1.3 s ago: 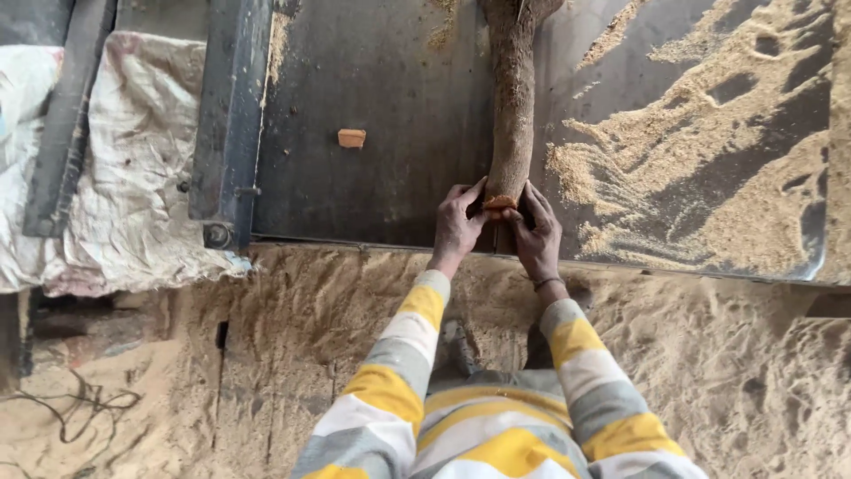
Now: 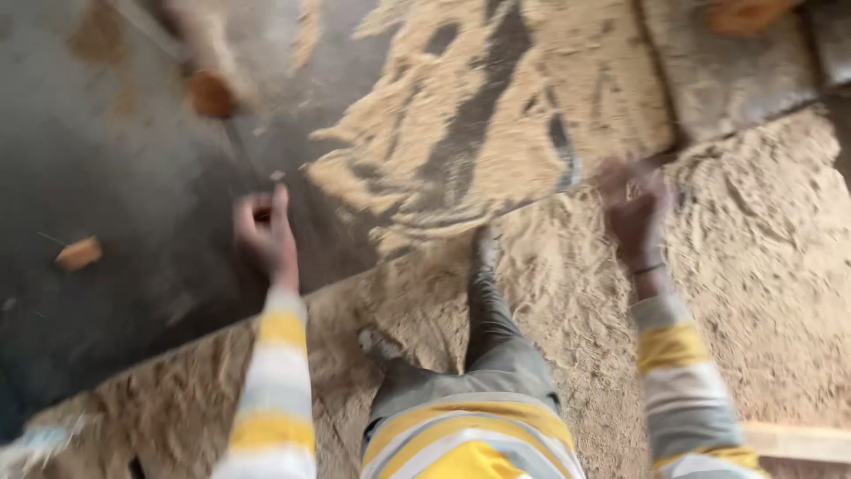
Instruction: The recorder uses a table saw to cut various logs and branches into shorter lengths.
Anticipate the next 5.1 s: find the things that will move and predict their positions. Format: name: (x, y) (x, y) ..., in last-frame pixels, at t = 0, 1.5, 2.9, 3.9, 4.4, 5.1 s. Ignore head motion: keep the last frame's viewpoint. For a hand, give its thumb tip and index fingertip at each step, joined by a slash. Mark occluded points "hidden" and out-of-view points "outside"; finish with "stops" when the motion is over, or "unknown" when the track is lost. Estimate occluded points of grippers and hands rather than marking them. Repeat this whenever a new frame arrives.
knobbly log with side branch: hidden outside hidden (517, 236) (524, 130) (499, 149)
large thick rough log: hidden hidden (573, 157) (652, 105) stops
thin dark branch: hidden hidden (511, 129) (486, 96) (676, 18) (601, 93)
left hand: (278, 189)/(269, 204) (547, 74)/(570, 56) (653, 311)/(638, 294) (500, 125)/(513, 122) outside/(831, 174) (565, 302)/(478, 248)
right hand: (604, 167)/(612, 162) (566, 88)/(568, 73) (602, 173)/(572, 183) (582, 287)/(564, 272) (583, 260)/(560, 249) (553, 248)/(512, 234)

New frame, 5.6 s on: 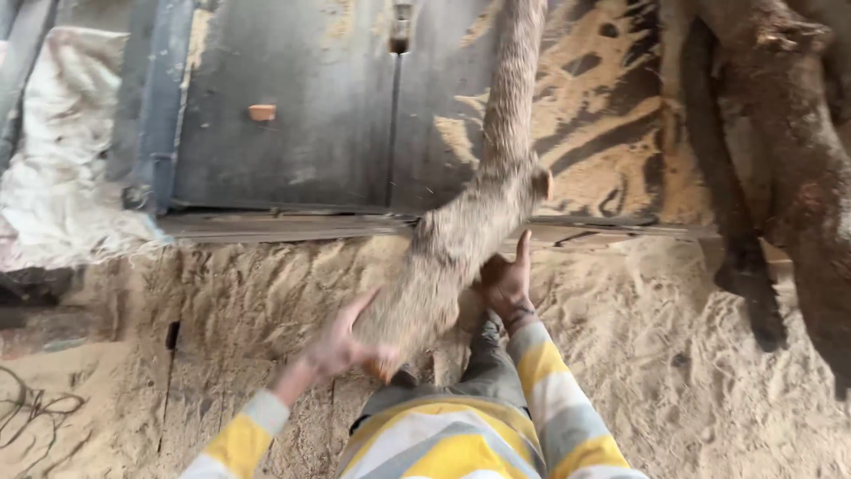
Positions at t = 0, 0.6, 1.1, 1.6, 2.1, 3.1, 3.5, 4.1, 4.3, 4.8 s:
knobbly log with side branch: (479, 213) (493, 300) (406, 242) (399, 199) (404, 162) (400, 108) (397, 82) (423, 163) (426, 137) (423, 109)
left hand: (398, 353)/(379, 277) (345, 455)/(375, 384) (398, 351)/(409, 317) (358, 277)/(380, 263) (362, 235)/(383, 241) (388, 170)/(365, 181) (363, 134)/(360, 148) (393, 260)/(384, 229) (394, 267)/(376, 211) (404, 236)/(368, 187)
right hand: (519, 252)/(484, 251) (506, 336)/(495, 304) (392, 354)/(423, 307) (404, 292)/(414, 262) (361, 297)/(423, 234) (349, 207)/(416, 158) (352, 181)/(405, 135) (378, 283)/(437, 228) (383, 248)/(442, 196) (382, 215)/(434, 157)

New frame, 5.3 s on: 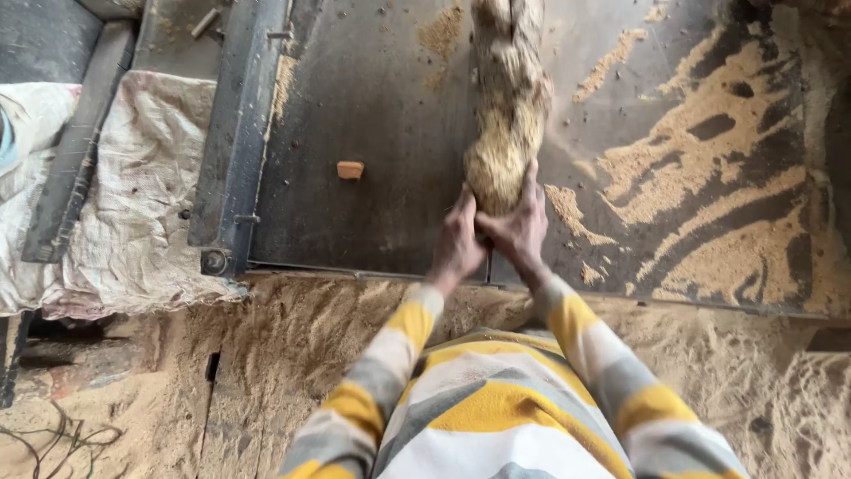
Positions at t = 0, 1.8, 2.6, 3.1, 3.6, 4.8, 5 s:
knobbly log with side branch: (508, 93) (498, 52) hidden hidden hidden hidden hidden
long grey branch with knot: hidden outside (654, 237) (569, 293) (494, 256) (449, 177) (444, 170)
left hand: (495, 229)/(472, 180) (449, 337)/(440, 328) (516, 394)/(509, 359) (550, 434)/(548, 403) (430, 407)/(440, 401) (393, 320)/(378, 319) (395, 294)/(382, 295)

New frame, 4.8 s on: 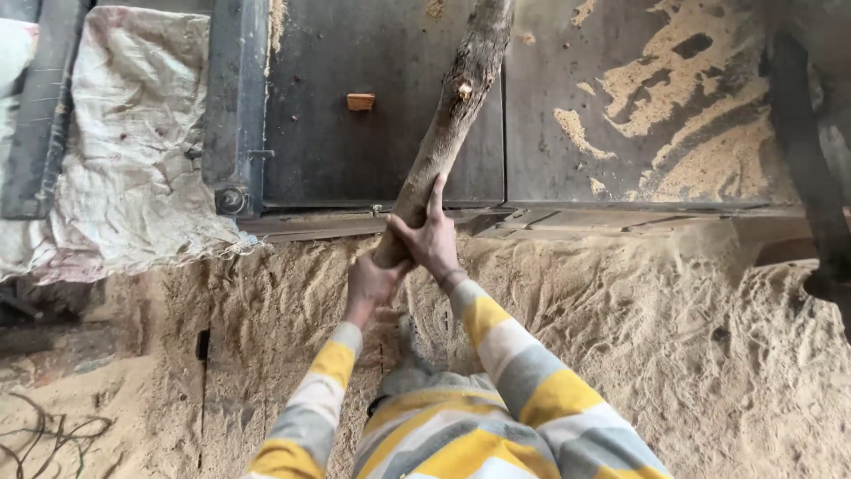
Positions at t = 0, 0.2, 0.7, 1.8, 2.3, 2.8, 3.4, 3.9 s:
long grey branch with knot: (459, 100) (452, 94) (449, 120) (513, 87) (512, 59) (520, 87) (510, 48) (500, 16)
short log with pale slanted cut: hidden hidden hidden outside outside outside outside (667, 9)
left hand: (413, 258)/(394, 265) (412, 232)/(395, 240) (463, 260)/(419, 204) (549, 280)/(509, 232) (539, 216)/(498, 174) (524, 208)/(496, 162) (490, 143)/(489, 111) (498, 105)/(486, 98)
right hand: (389, 215)/(451, 172) (389, 190)/(452, 143) (419, 193)/(461, 134) (504, 223)/(537, 162) (494, 166)/(529, 105) (521, 201)/(537, 159) (517, 145)/(529, 107) (663, 94)/(692, 49)

